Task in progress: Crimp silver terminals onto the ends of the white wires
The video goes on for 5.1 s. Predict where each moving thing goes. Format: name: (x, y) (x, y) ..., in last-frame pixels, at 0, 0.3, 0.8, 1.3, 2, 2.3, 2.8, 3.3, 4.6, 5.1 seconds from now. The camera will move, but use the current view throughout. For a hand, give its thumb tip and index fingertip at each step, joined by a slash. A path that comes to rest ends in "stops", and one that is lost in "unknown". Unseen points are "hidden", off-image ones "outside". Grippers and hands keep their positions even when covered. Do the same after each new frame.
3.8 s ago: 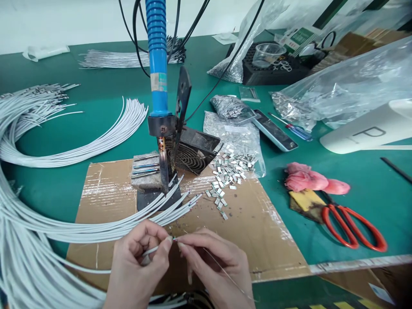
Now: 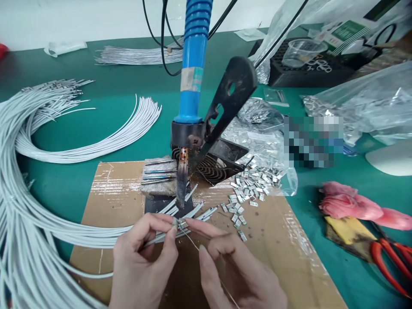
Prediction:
white wire: (95, 276) (97, 273) (96, 272) (96, 267) (94, 266) (94, 265) (93, 267) stops
thin solder wire: (218, 276) (217, 273) (221, 266) (222, 262) stops
silver terminal: (181, 225) (182, 222) (181, 216) stops
left hand: (174, 231)/(172, 240) (173, 227)/(174, 238) (175, 219)/(174, 229) (169, 211)/(171, 220) (170, 211)/(171, 220) (171, 211)/(172, 219) (172, 213)/(171, 220) (173, 213)/(172, 221) (172, 215)/(172, 224) (171, 215)/(172, 224)
right hand: (201, 247)/(205, 268) (199, 241)/(203, 262) (199, 233)/(202, 253) (199, 226)/(199, 244) (200, 226)/(203, 246) (199, 225)/(203, 246) (199, 226)/(201, 246) (197, 225)/(200, 244) (197, 226)/(198, 242) (194, 226)/(197, 241)

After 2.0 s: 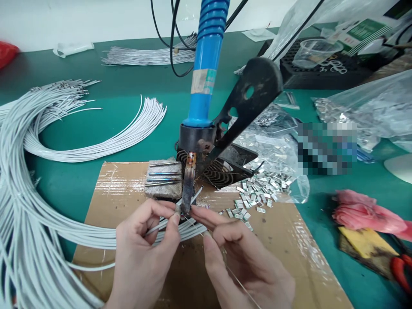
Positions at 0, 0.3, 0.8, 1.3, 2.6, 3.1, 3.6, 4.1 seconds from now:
right hand: (205, 232)/(208, 253) (204, 231)/(208, 253) (204, 232)/(206, 253) (202, 231)/(205, 250) (202, 231)/(203, 249) (199, 232)/(202, 248) (198, 230)/(201, 244) (197, 231)/(200, 244)

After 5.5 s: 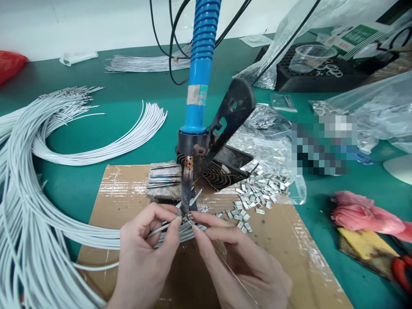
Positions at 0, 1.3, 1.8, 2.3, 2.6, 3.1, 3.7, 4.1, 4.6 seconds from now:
white wire: (102, 269) outside outside stops
white wire: hidden hidden (137, 255) (120, 269) (101, 284) (103, 287) (103, 295) (106, 297) (103, 298)
thin solder wire: (230, 271) hidden outside outside outside outside outside outside outside
silver terminal: (187, 218) outside outside stops
silver terminal: hidden (247, 244) (247, 244) (246, 245) (209, 265) (199, 275) (225, 273) (205, 289) (203, 279)
left hand: (177, 218)/(178, 228) (174, 307)/outside (119, 261)/(124, 252) unknown
right hand: (196, 232)/(197, 241) (329, 251)/(263, 231) (288, 241)/(262, 237) (247, 249)/(244, 250) (211, 263)/(205, 267) (197, 268)/(189, 266) (223, 257)/(213, 253) (197, 272)/(193, 286) (201, 266)/(193, 264)

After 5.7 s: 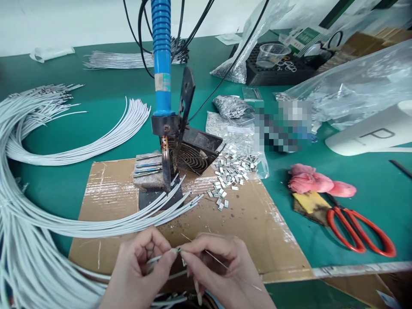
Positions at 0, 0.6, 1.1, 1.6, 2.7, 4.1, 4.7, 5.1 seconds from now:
white wire: (93, 274) (93, 266) (96, 266) (93, 260) (97, 263) (101, 260) (98, 258) (97, 255)
thin solder wire: (218, 260) (191, 238) (215, 259) (195, 230) (199, 229) (223, 248) (201, 228) (186, 224)
silver terminal: (182, 255) (174, 241) (180, 247) (177, 241) (177, 236) (182, 236) (178, 217) (172, 208)
left hand: (180, 250)/(167, 262) (177, 235)/(169, 244) (182, 241)/(174, 246) (182, 237)/(169, 246) (181, 237)/(171, 244) (180, 239)/(175, 245) (172, 221)/(167, 228) (165, 213)/(162, 222)
right hand: (175, 255)/(178, 261) (181, 245)/(171, 246) (177, 238)/(173, 247) (186, 241)/(173, 242) (185, 240)/(178, 241) (184, 230)/(180, 230) (206, 218)/(207, 241) (189, 221)/(192, 237)

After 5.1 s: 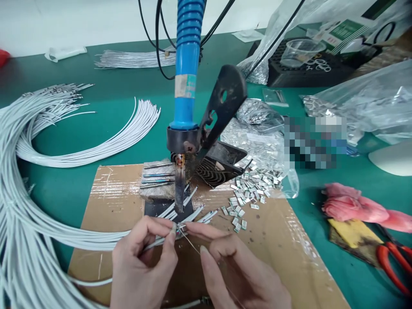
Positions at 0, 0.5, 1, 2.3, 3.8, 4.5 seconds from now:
white wire: (95, 283) (95, 279) (95, 274) (93, 272) (92, 276) (92, 276)
thin solder wire: (198, 252) (220, 264) (224, 260) (230, 265) (229, 265) (226, 263)
silver terminal: (182, 230) (179, 221) (178, 216) stops
left hand: (173, 234)/(170, 245) (170, 226)/(169, 239) (173, 218)/(171, 228) stops
right hand: (202, 248)/(206, 271) (200, 234)/(203, 259) (201, 225)/(203, 250) (201, 224)/(204, 249) (198, 226)/(200, 247) (199, 226)/(201, 247)

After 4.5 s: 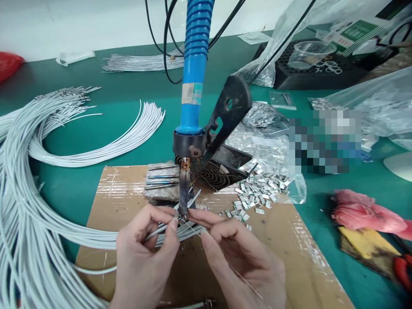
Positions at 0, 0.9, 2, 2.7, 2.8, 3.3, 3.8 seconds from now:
right hand: (203, 229)/(205, 250) (201, 230)/(204, 250) (198, 230)/(201, 248) (197, 231)/(199, 246) stops

